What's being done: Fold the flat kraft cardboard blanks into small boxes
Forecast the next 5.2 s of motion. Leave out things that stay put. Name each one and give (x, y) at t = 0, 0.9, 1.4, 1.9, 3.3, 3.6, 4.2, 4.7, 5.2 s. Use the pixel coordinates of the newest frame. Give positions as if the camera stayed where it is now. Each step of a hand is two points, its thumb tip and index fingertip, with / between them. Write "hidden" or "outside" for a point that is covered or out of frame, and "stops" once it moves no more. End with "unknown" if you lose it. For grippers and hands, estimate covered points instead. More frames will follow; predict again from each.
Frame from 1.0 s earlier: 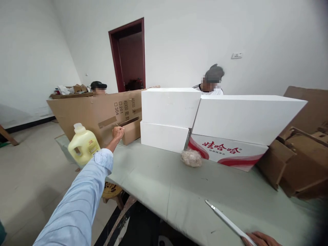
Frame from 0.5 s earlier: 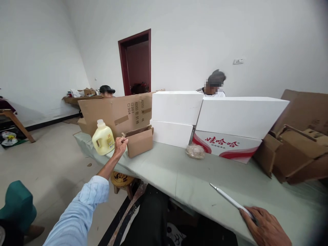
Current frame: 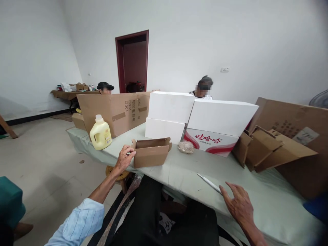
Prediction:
small kraft cardboard box: (151, 152) (164, 164) (160, 169) hidden (162, 165) (163, 160) (160, 162) (160, 161) (157, 160)
short strip of clear tape: hidden hidden hidden hidden (162, 158) (163, 157) (163, 150) (163, 158) (162, 158)
left hand: (135, 152)/(135, 153) (140, 166)/(140, 168) (137, 173)/(140, 170) (140, 174)/(143, 153) (149, 159)/(154, 151) (151, 152)/(155, 148) (151, 148)/(153, 149) (148, 175)/(156, 154) (147, 169)/(154, 150)
right hand: (219, 185)/(220, 181) (172, 174)/(178, 157) (169, 184)/(180, 161) unknown

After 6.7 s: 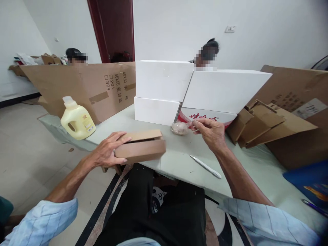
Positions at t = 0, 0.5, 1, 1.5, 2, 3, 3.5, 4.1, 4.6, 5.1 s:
small kraft cardboard box: (140, 146) (131, 136) (130, 135) (130, 135) (130, 135) (131, 137) (152, 152) (153, 160) (155, 160) (159, 158)
left hand: (125, 157)/(132, 137) (120, 144)/(123, 128) (121, 144)/(124, 129) (121, 143)/(125, 130) (120, 144)/(124, 130) (121, 145)/(123, 129) (135, 159)/(142, 136) (138, 147)/(144, 148) (137, 149)/(148, 151) (134, 160)/(139, 150)
right hand: (191, 120)/(190, 124) (196, 127)/(194, 130) (182, 127)/(181, 129) (178, 133)/(177, 132) (180, 130)/(180, 128) (197, 128)/(198, 124) (183, 149)/(182, 140) (175, 170)/(174, 171) (167, 177)/(166, 172) (177, 171)/(178, 162)

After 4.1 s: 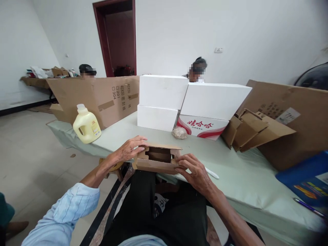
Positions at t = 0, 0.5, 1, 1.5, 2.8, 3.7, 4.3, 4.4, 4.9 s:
small kraft cardboard box: (157, 159) (158, 159) (162, 157) (166, 152) (163, 153) (192, 165) (202, 174) (212, 172) outside
left hand: (144, 147)/(148, 148) (142, 150)/(151, 151) (140, 160)/(144, 150) (147, 144)/(141, 136) (147, 132)/(140, 127) (163, 153)/(161, 146) (169, 158)/(167, 148) (168, 157)/(164, 150) (140, 147)/(136, 146)
right hand: (176, 167)/(175, 167) (169, 174)/(168, 170) (178, 168)/(178, 161) (184, 153)/(190, 147) (183, 163)/(180, 164) (219, 193)/(218, 201) (228, 210)/(220, 214) (244, 211)/(236, 218) outside/(320, 187)

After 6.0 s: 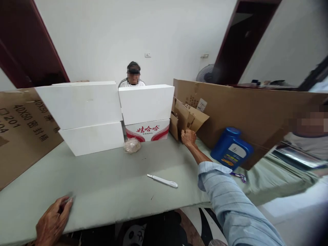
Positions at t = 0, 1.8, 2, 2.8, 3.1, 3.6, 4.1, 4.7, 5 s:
crumpled ball of clear tape: (132, 146) (132, 146) (132, 146) (122, 157) (117, 163) (92, 231) outside outside outside
left hand: (70, 200)/(69, 199) (66, 222)/(71, 211) (66, 224)/(70, 213) (66, 223)/(71, 214) (71, 212)/(71, 200) (79, 240)/(81, 210) outside/(83, 216) (69, 245)/(77, 207) (63, 229)/(72, 215)

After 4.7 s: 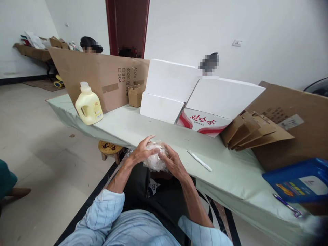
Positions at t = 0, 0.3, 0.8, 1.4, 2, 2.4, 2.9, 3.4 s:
crumpled ball of clear tape: (155, 156) (159, 151) (155, 161) (160, 157) (157, 155) (157, 148) (171, 143) (183, 128)
left hand: (161, 148)/(158, 138) (160, 140)/(157, 139) (165, 149)/(161, 141) (159, 142)/(157, 147) (156, 139)/(153, 148) (152, 137)/(152, 144) (161, 143)/(155, 137) (154, 151)/(154, 149)
right hand: (160, 150)/(159, 144) (173, 143)/(167, 146) (163, 146)/(167, 155) (169, 145)/(171, 156) (166, 144)/(167, 154) (169, 146)/(167, 153) (177, 141)/(177, 146) (155, 147)/(154, 149)

